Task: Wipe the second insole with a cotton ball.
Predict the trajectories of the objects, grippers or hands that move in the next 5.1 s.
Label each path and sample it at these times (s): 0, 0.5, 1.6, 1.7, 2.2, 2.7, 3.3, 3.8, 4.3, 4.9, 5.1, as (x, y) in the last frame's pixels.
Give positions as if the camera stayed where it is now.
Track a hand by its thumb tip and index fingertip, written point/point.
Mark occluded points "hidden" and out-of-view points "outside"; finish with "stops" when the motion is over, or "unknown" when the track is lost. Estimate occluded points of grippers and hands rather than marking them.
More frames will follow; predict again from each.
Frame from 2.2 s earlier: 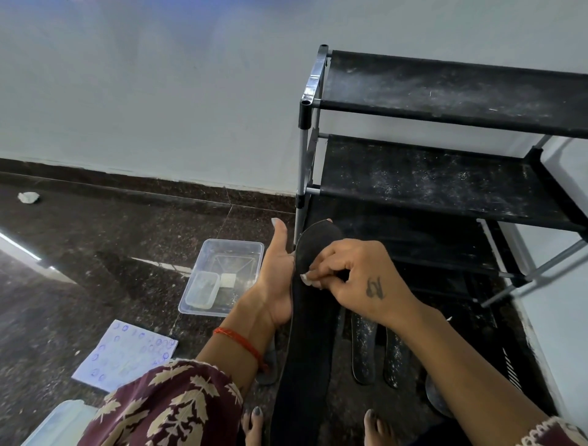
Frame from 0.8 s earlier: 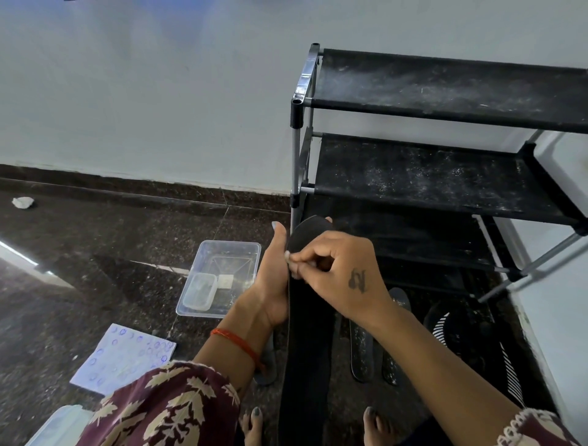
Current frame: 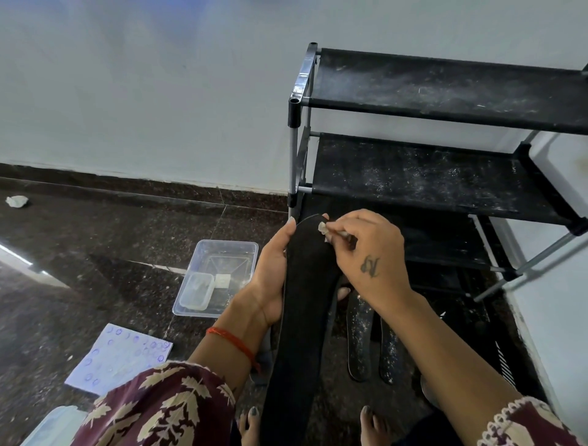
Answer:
plain black insole: (303, 320) (301, 320) (302, 273) (303, 271) (298, 269) (299, 271) (299, 274) stops
white cotton ball: (325, 231) (322, 258) (339, 235) (346, 223) (330, 244) (334, 249) (329, 263) (337, 245) (335, 251) (331, 261) (325, 272)
left hand: (296, 220)/(340, 236) (281, 219)/(327, 237) (278, 209)/(330, 227) (278, 210)/(333, 229) (274, 216)/(322, 231) (276, 217)/(319, 230) (277, 222)/(318, 233) (282, 223)/(322, 239) (286, 218)/(336, 243) (287, 225)/(326, 242) (282, 229)/(322, 244)
right hand: (330, 231)/(327, 229) (322, 259)/(318, 253) (342, 227)/(341, 224) (347, 222)/(344, 214) (341, 244)/(330, 242) (338, 247)/(330, 247) (333, 257)/(324, 258) (335, 244)/(331, 245) (336, 253)/(331, 250) (333, 254)/(327, 253) (320, 268)/(318, 270)

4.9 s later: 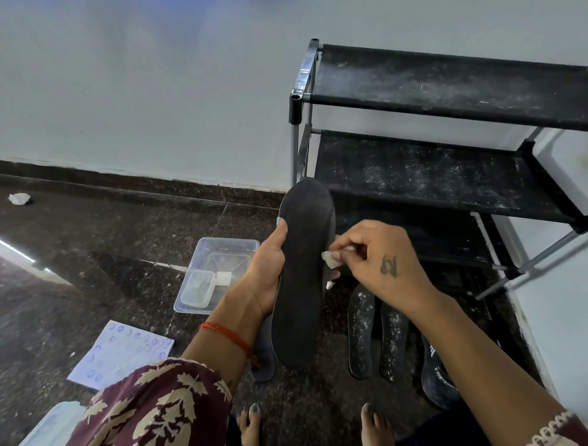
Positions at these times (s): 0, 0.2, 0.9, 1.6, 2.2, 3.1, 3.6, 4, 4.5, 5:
plain black insole: (302, 273) (301, 273) (308, 273) (302, 281) (305, 279) (307, 317) (307, 314) (301, 314) stops
white cotton ball: (332, 258) (326, 269) (331, 238) (345, 240) (363, 225) (334, 229) (344, 231) (328, 253) (318, 258) (313, 256)
left hand: (288, 222)/(327, 240) (282, 226)/(323, 241) (288, 225)/(323, 241) (295, 227)/(332, 246) (287, 220)/(334, 246) (304, 227)/(348, 244) (302, 226)/(343, 244) (295, 219)/(344, 243) (289, 215)/(346, 242) (291, 215)/(345, 246)
right hand: (334, 251)/(327, 250) (321, 265)/(319, 267) (342, 232)/(328, 230) (342, 245)/(335, 237) (371, 226)/(358, 210) (331, 221)/(326, 214) (350, 226)/(338, 219) (331, 252)/(315, 242) (323, 257)/(305, 249) (326, 255)/(305, 250)

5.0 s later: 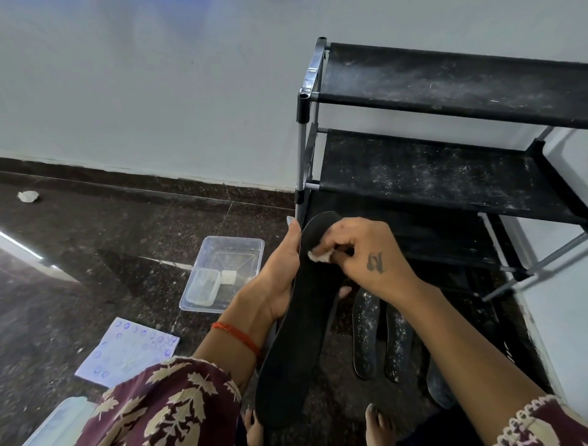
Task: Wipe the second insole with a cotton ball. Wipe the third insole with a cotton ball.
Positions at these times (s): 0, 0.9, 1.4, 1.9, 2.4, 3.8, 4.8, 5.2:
plain black insole: (308, 315) (311, 317) (314, 316) (313, 314) (316, 330) (300, 294) (316, 295) (316, 295)
white cotton ball: (321, 256) (333, 228) (335, 214) (347, 219) (346, 262) (309, 314) (371, 327) (380, 323)
left hand: (298, 214)/(353, 246) (303, 213)/(358, 249) (313, 218)/(357, 248) (305, 219)/(353, 249) (275, 221)/(311, 235) (279, 304)/(283, 304) (354, 324)/(351, 318) (356, 318)/(357, 312)
right hand: (333, 254)/(312, 250) (333, 229)/(333, 227) (340, 215)/(332, 207) (347, 218)/(341, 214) (333, 257)/(333, 262) (304, 308)/(303, 310) (368, 324)/(367, 324) (379, 317)/(379, 321)

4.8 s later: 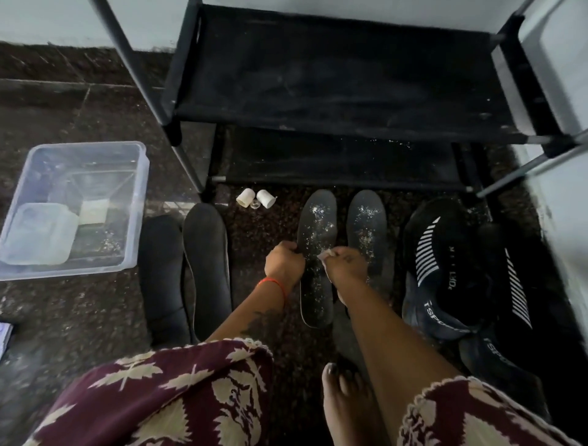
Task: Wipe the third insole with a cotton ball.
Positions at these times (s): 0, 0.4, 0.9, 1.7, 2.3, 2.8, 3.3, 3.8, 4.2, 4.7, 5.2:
white-speckled black insole: (317, 258) (324, 254) (375, 194) (447, 370) hidden hidden hidden hidden hidden (377, 325) hidden
white cotton ball: (326, 257) (339, 254) (424, 174) hidden hidden hidden hidden hidden hidden hidden hidden
left hand: (301, 256)/(298, 247) (302, 250)/(303, 240) (318, 162)/(333, 166) unknown
right hand: (323, 253)/(320, 253) (337, 245)/(337, 252) (413, 168)/(429, 162) unknown

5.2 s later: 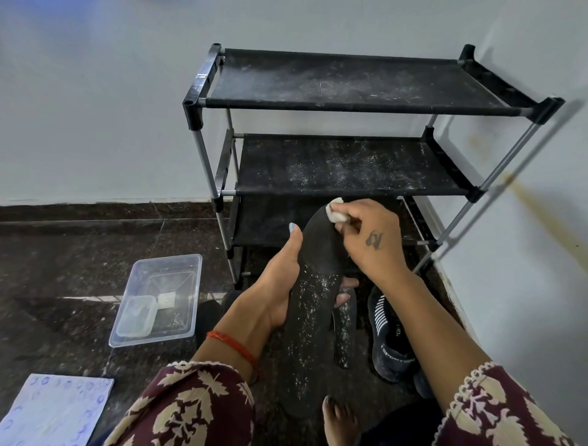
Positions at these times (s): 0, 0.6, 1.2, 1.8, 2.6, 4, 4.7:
white-speckled black insole: (311, 305) (307, 302) (304, 300) (307, 305) (297, 303) (300, 290) (305, 280)
white cotton ball: (336, 211) (344, 212) (341, 235) (355, 215) (331, 256) (305, 288) (304, 244)
left hand: (298, 224)/(348, 255) (287, 219)/(336, 247) (281, 219)/(321, 234) (305, 223)/(333, 228) (286, 226)/(325, 248) (283, 225)/(321, 242) (295, 236)/(326, 247)
right hand: (341, 223)/(330, 205) (356, 223)/(343, 207) (355, 234)/(338, 227) (363, 225)/(350, 211) (342, 249)/(322, 249) (323, 281)/(293, 286) (309, 246)/(297, 238)

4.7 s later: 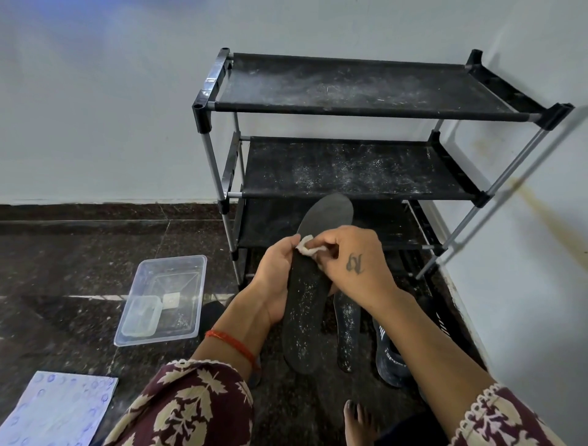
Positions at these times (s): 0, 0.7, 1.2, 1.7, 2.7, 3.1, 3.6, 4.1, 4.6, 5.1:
white-speckled black insole: (311, 282) (309, 270) (307, 267) (308, 255) (311, 250) (308, 239) (312, 242) (314, 239) (306, 240) (313, 237)
white cotton ball: (310, 246) (313, 249) (298, 268) (301, 261) (307, 265) (289, 289) (324, 250) (304, 278) (291, 297) (303, 258)
left hand: (301, 238)/(332, 251) (293, 232)/(328, 247) (292, 236)/(320, 251) (289, 227)/(325, 251) (295, 239)/(324, 245) (292, 230)/(329, 252) (294, 232)/(329, 246) (292, 234)/(327, 246) (290, 230)/(323, 246) (298, 232)/(329, 235)
right hand: (315, 249)/(303, 241) (321, 252)/(308, 246) (296, 270)/(288, 262) (298, 264)/(293, 252) (307, 266)/(302, 262) (286, 288)/(283, 278) (330, 251)/(321, 246) (311, 278)/(296, 276) (302, 308)/(287, 301) (303, 266)/(297, 257)

